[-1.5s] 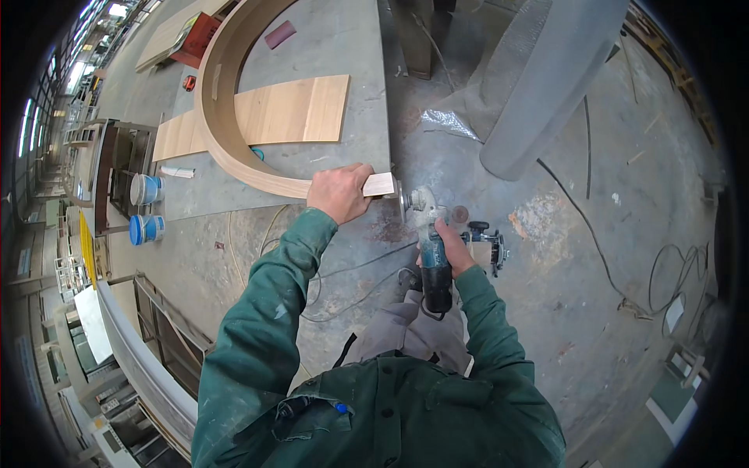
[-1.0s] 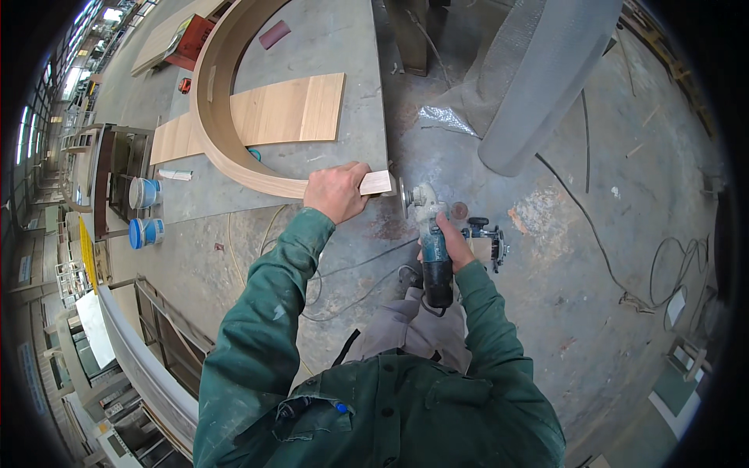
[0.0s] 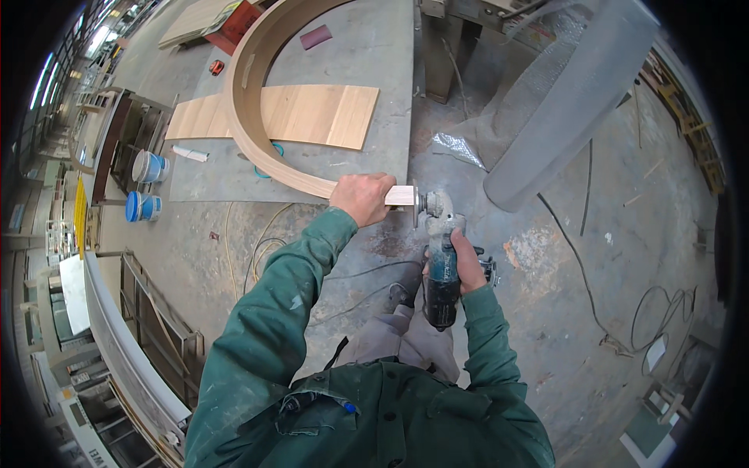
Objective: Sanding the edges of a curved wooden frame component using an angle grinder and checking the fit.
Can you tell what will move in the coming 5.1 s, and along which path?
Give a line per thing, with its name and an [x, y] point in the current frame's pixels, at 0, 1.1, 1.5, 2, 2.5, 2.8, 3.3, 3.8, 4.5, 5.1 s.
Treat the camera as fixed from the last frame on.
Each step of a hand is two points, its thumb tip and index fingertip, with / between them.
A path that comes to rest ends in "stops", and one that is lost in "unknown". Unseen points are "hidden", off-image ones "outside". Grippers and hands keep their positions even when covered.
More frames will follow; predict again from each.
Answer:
right hand: [458, 227]/[435, 237] [461, 230]/[434, 246] [449, 234]/[430, 244] [441, 237]/[429, 243] [446, 234]/[428, 244] [450, 229]/[430, 238] [458, 232]/[434, 240] [468, 231]/[437, 249] [460, 236]/[434, 256] [448, 236]/[428, 249]

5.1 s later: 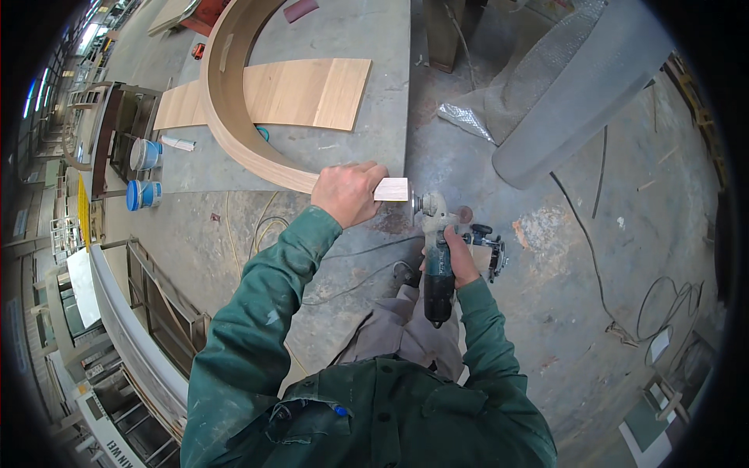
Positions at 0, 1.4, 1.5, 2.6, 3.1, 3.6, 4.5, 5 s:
curved wooden arch frame: [222, 56] [223, 36] [225, 36] [219, 52] [217, 48] [234, 59] [134, 37] hidden
teal angle grinder with sanding disc: [437, 257] [510, 248] [510, 244] outside outside outside stops
left hand: [380, 189]/[378, 182] [319, 210]/[321, 197] [319, 212]/[322, 199] [281, 243]/[278, 198] [280, 218]/[264, 225] [282, 218]/[267, 226] [182, 243]/[180, 247] [107, 170]/[105, 172]
right hand: [451, 225]/[430, 237] [539, 232]/[496, 207] [542, 225]/[494, 199] [390, 20]/outside [376, 17]/outside outside unknown

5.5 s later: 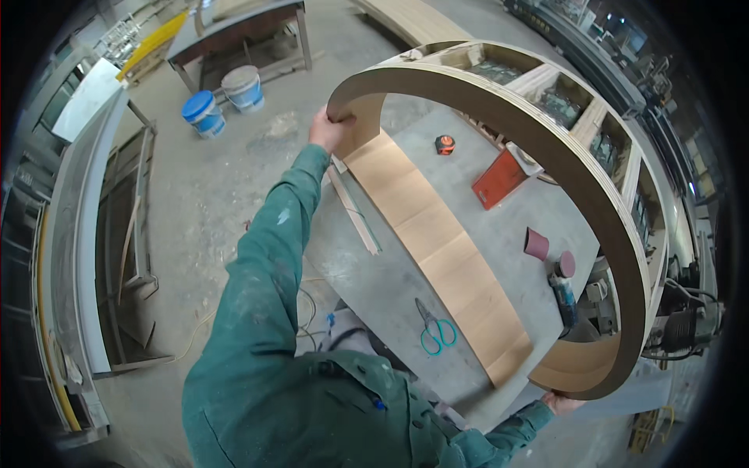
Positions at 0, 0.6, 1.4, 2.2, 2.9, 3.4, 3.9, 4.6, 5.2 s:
curved wooden arch frame: [556, 123] [529, 154] [530, 182] [424, 62] [407, 54] [407, 54] [407, 54] [407, 54] [565, 355]
left hand: [354, 115]/[344, 103] [359, 119]/[353, 110] [342, 137]/[336, 125] [341, 149]/[339, 137] [383, 261]/[396, 239] [380, 259]/[392, 240] [385, 264]/[398, 245] unknown
right hand: [590, 389]/[592, 375] [559, 391]/[561, 380] [494, 369]/[501, 373] [502, 378]/[509, 385] [471, 391]/[487, 399] [474, 393]/[489, 401] [484, 403]/[497, 412] [477, 395]/[491, 402] [539, 387]/[556, 390]

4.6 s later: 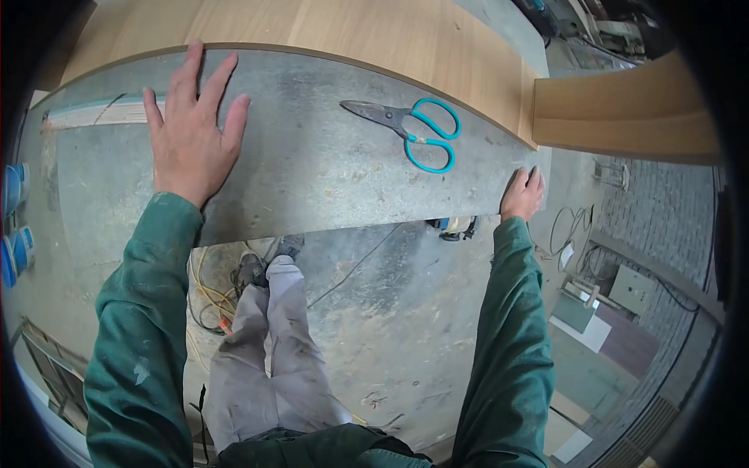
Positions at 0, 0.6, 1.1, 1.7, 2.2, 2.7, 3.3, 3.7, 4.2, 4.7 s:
curved wooden arch frame: [655, 111] [678, 109] [680, 110] [679, 106] [672, 107] hidden hidden hidden hidden hidden
right hand: [523, 170]/[538, 168] [629, 140]/[641, 136] [629, 138]/[638, 138] [629, 138]/[635, 136] [636, 135]/[642, 132] [503, 228]/[530, 215] [338, 375]/[346, 365] stops

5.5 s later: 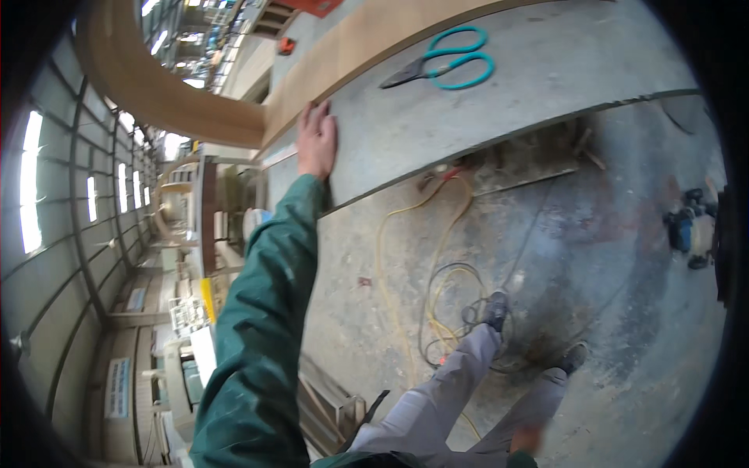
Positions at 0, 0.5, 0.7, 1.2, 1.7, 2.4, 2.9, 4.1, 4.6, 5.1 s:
curved wooden arch frame: [111, 41] [111, 41] [111, 41] [111, 41] [111, 41] [111, 41] [111, 41] outside [167, 137] [219, 365]
left hand: [327, 120]/[323, 105] [322, 125]/[318, 108] [324, 125]/[320, 108] [328, 125]/[322, 107] [329, 126]/[321, 109] [345, 143]/[339, 123] [469, 406]/[472, 386] unknown
right hand: [523, 430]/[530, 427] [520, 426]/[526, 425] [521, 426]/[527, 425] [525, 424]/[530, 424] [528, 423]/[534, 422] [524, 442]/[540, 429] [576, 467]/[589, 454] unknown

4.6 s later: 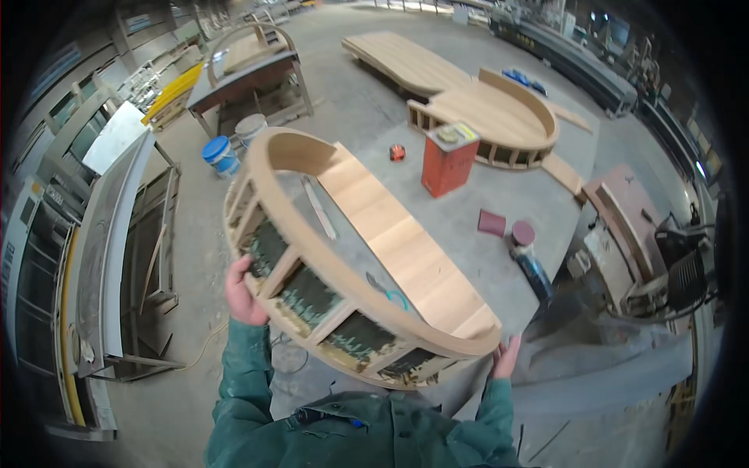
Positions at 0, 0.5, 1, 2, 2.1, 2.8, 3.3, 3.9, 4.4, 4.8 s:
curved wooden arch frame: [298, 292] [258, 338] [267, 295] [429, 246] [429, 245] [429, 229] [444, 229] [448, 233] [464, 252] [467, 260]
teal angle grinder with sanding disc: [529, 264] [529, 264] [529, 264] [529, 264] [529, 264] [529, 264] [529, 264] [529, 264] [531, 298] [530, 327]
left hand: [245, 258]/[262, 243] [233, 309]/[242, 302] [279, 273]/[297, 256] [425, 248]/[434, 255] [426, 248]/[434, 255] [408, 236]/[417, 241] [412, 215]/[431, 227] [433, 340]/[449, 323] [433, 383]/[439, 376] [431, 382]/[441, 374]
right hand: [516, 341]/[514, 335] [505, 329]/[486, 334] [591, 406]/[568, 396] outside/[516, 464] outside/[511, 463] [499, 459]/[490, 449] [495, 438]/[484, 432] [502, 415]/[496, 409] [524, 280]/[532, 270] [530, 301]/[535, 286]

